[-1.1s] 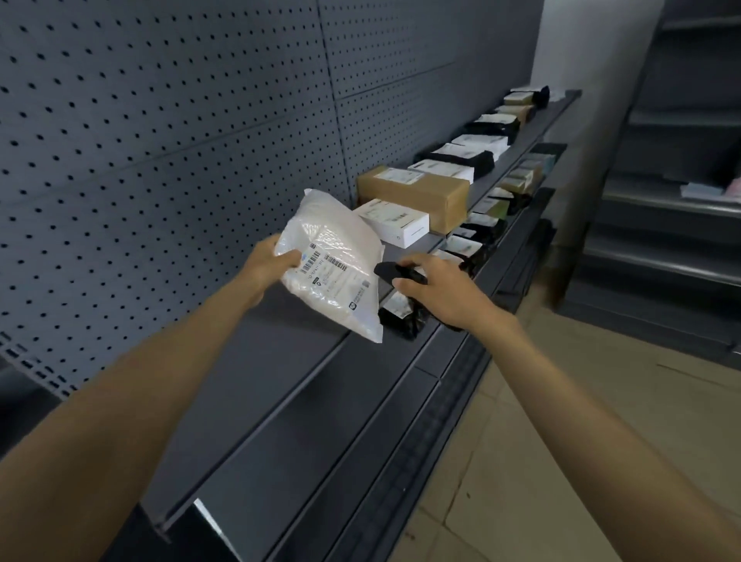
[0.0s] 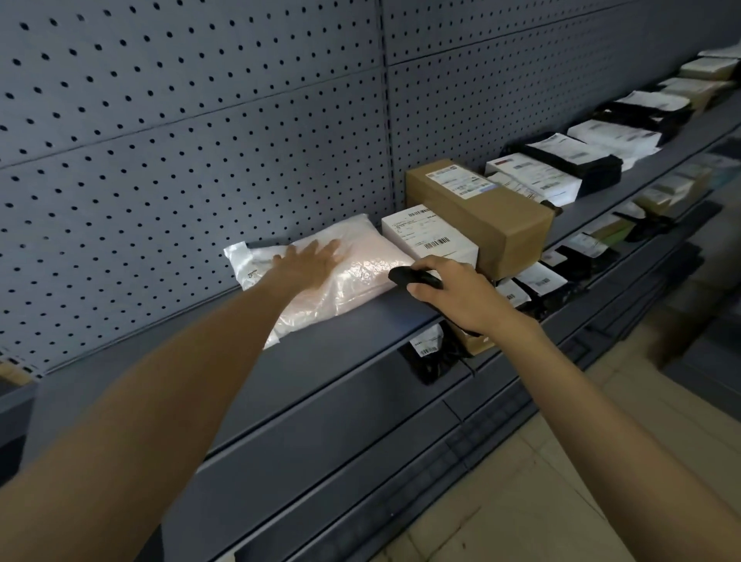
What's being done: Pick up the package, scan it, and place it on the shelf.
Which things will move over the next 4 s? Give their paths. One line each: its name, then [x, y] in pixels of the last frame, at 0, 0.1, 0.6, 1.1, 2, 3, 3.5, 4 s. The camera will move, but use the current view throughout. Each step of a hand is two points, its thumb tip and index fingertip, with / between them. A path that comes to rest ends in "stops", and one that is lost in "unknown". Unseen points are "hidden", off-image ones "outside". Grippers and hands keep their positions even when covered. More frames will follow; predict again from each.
white plastic mailer package: [328, 273] [328, 277] [315, 283] [315, 283] hidden hidden hidden hidden
black handheld barcode scanner: [419, 279] [423, 283] [337, 284] [29, 490] hidden outside outside outside
left hand: [332, 257]/[332, 236] [331, 261]/[329, 241] [239, 296]/[228, 264] outside unknown
right hand: [410, 284]/[412, 264] [416, 288]/[416, 268] [330, 292]/[323, 269] [12, 516]/[2, 476] unknown

